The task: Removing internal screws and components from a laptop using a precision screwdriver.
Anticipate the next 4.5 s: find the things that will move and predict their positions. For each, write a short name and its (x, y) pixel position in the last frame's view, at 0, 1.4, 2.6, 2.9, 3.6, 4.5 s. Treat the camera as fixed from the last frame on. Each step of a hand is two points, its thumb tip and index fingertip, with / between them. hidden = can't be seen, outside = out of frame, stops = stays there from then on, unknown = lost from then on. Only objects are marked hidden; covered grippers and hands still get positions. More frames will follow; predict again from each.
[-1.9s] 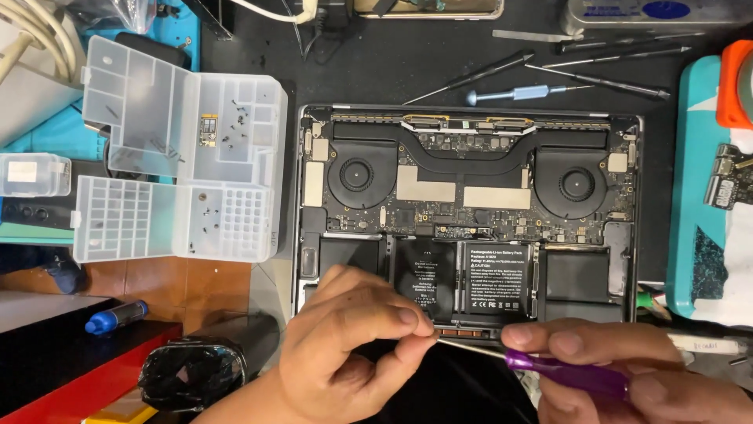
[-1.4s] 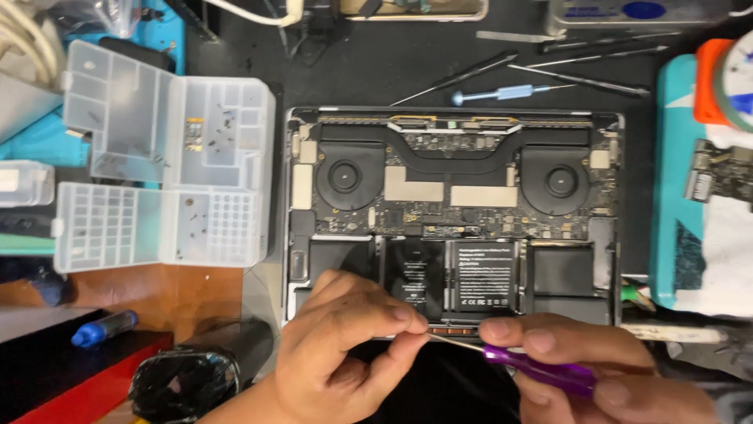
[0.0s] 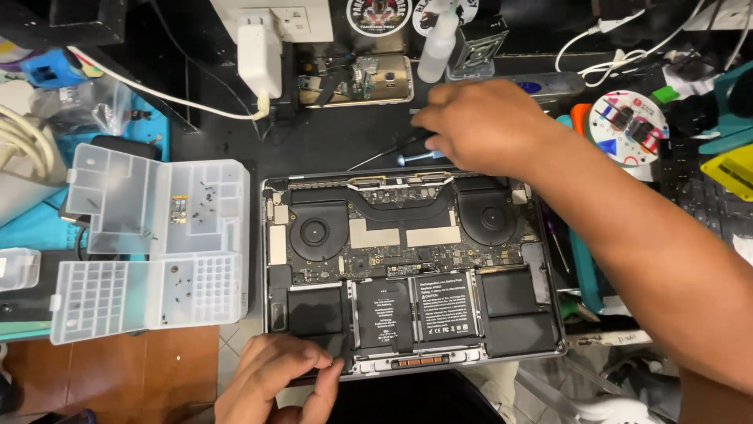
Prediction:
black screwdriver with long thin shaft: (394, 148) (588, 286) (416, 150) stops
black precision screwdriver: (496, 124) (496, 124) (496, 124) (490, 123) (574, 237) (551, 365)
left hand: (340, 358)/(321, 351) (400, 341)/(387, 328) (354, 354)/(349, 328) (353, 352)/(354, 330) (391, 325)/(380, 304) (423, 330)/(419, 311)
right hand: (434, 141)/(422, 125) (560, 295)/(659, 269) (521, 119)/(505, 114) (493, 125)/(499, 124) (578, 255)/(653, 207) (618, 363)/(537, 334)

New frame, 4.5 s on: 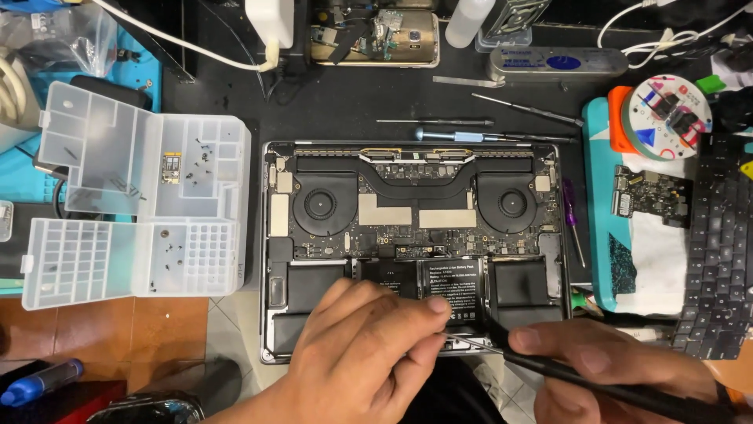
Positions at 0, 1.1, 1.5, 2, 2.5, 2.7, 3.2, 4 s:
black precision screwdriver: (576, 375) (496, 98) (480, 114) stops
black precision screwdriver: (528, 110) (523, 110) (522, 110) (628, 220) (529, 343) (513, 348) (517, 365) (549, 324)
left hand: (435, 324)/(436, 305) (370, 330)/(363, 312) (361, 327)/(345, 307) (349, 319)/(326, 298) (394, 317)/(379, 297) (396, 319)/(380, 301) (401, 319)/(386, 303) (430, 320)/(428, 298)
right hand: (645, 375)/(554, 335) (508, 107)/(545, 107) (558, 127)/(560, 104) (636, 234)/(665, 215) (655, 354)/(580, 328) (645, 362)/(562, 328) (606, 392)/(551, 338) (549, 360)/(645, 341)

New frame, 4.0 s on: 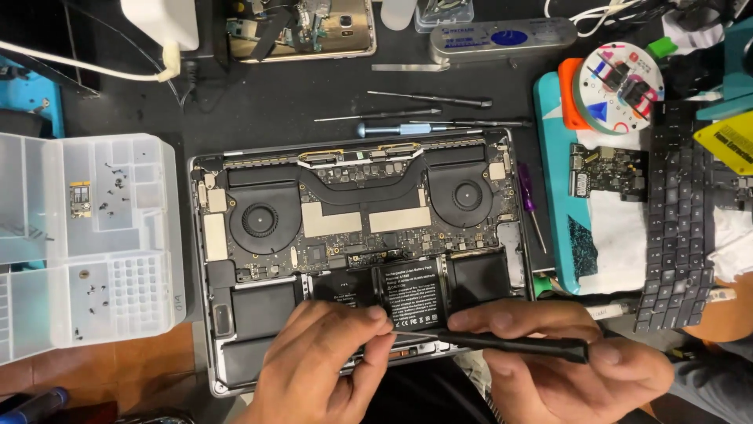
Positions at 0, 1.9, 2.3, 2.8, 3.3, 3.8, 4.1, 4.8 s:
purple-handled screwdriver: (531, 205) (531, 205) (531, 205) (531, 205) (531, 205) (531, 205) (531, 205) (527, 182)
black precision screwdriver: (494, 342) (539, 257) (584, 115) (583, 122) (574, 110) (615, 100) (553, 225) (553, 225)
left hand: (387, 330)/(377, 312) (336, 316)/(335, 310) (338, 313)/(335, 293) unknown
right hand: (509, 362)/(600, 343) (549, 252)/(569, 252) (592, 134)/(669, 133) (587, 143)/(662, 138) (562, 139)/(609, 121) (605, 115)/(689, 94) (535, 180)/(542, 138) (533, 195)/(549, 196)

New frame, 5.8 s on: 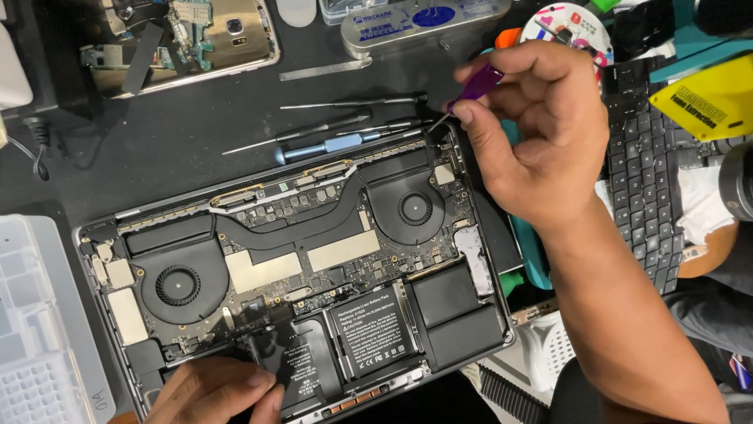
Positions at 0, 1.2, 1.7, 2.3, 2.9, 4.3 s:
purple-handled screwdriver: (471, 93) (465, 97) (446, 105) (450, 106) (457, 122) (471, 104)
left hand: (275, 379)/(266, 357) (269, 376)/(262, 350) (272, 380)/(263, 360) (263, 361)/(271, 355) (360, 260)/(367, 241) (396, 140)/(404, 147)
right hand: (464, 106)/(506, 67) (456, 110)/(493, 79) (460, 102)/(476, 93) (451, 98)/(485, 82) (460, 94)/(490, 84) (466, 91)/(522, 62)

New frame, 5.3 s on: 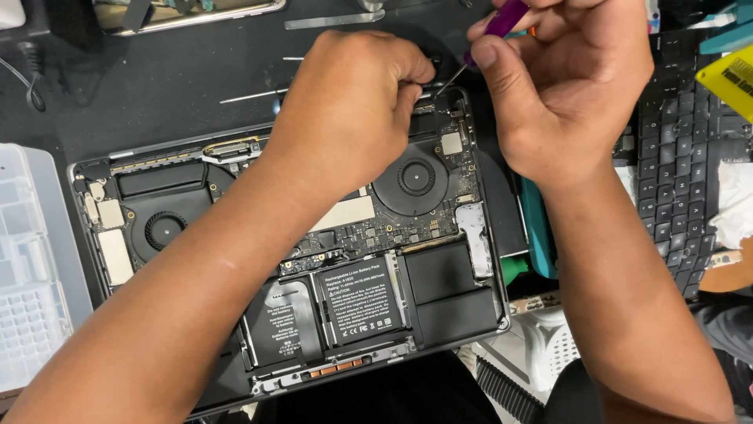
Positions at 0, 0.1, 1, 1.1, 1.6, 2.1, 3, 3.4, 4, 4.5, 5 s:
purple-handled screwdriver: (488, 38) (490, 37) (510, 34) (509, 34) (515, 31) (508, 39) (513, 36) (516, 37) (498, 48) (496, 47) (506, 38)
left hand: (404, 87)/(423, 87) (404, 81)/(427, 72) (422, 91)/(424, 106) (426, 91)/(426, 104) (405, 79)/(396, 94) (284, 49)/(288, 53) (193, 69)/(178, 96) (192, 74)/(195, 87) (188, 67)/(212, 61) (181, 44)/(198, 30) (295, 12)/(278, 74)
right hand: (480, 37)/(542, 7) (481, 36)/(541, 7) (511, 29)/(588, 15) (511, 29)/(588, 18) (509, 29)/outside (500, 36)/(556, 7) (503, 39)/(556, 13) (503, 43)/(553, 23) (484, 48)/(549, 24) (514, 33)/(537, 19) (486, 36)/(537, 10)

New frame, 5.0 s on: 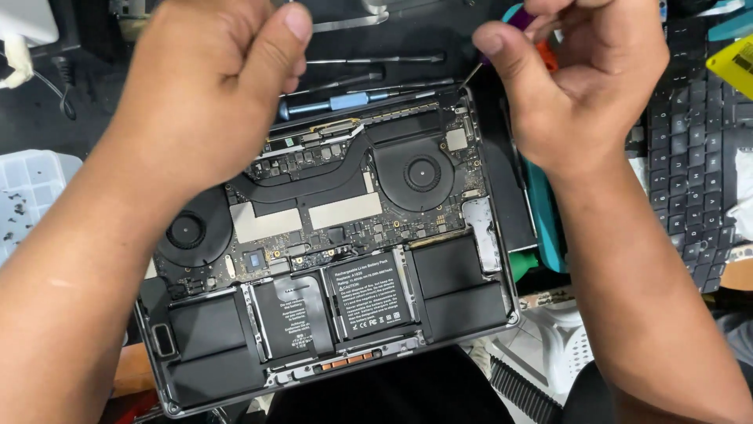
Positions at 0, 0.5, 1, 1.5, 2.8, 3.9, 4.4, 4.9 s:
purple-handled screwdriver: (504, 35) (501, 29) (510, 27) (512, 23) (539, 15) (544, 12) (559, 8) (550, 12)
left hand: (299, 20)/(285, 79) (415, 64)/(409, 69) (440, 88)/(424, 99) (439, 93)/(431, 100) (393, 77)/(391, 90) (447, 91)/(439, 99) (454, 83)/(443, 102) (230, 71)/(225, 80)
right hand: (484, 34)/(534, 7) (492, 32)/(531, 6) (498, 28)/(548, 2) (503, 30)/outside (532, 18)/outside (537, 12)/outside (558, 3)/outside (548, 6)/outside

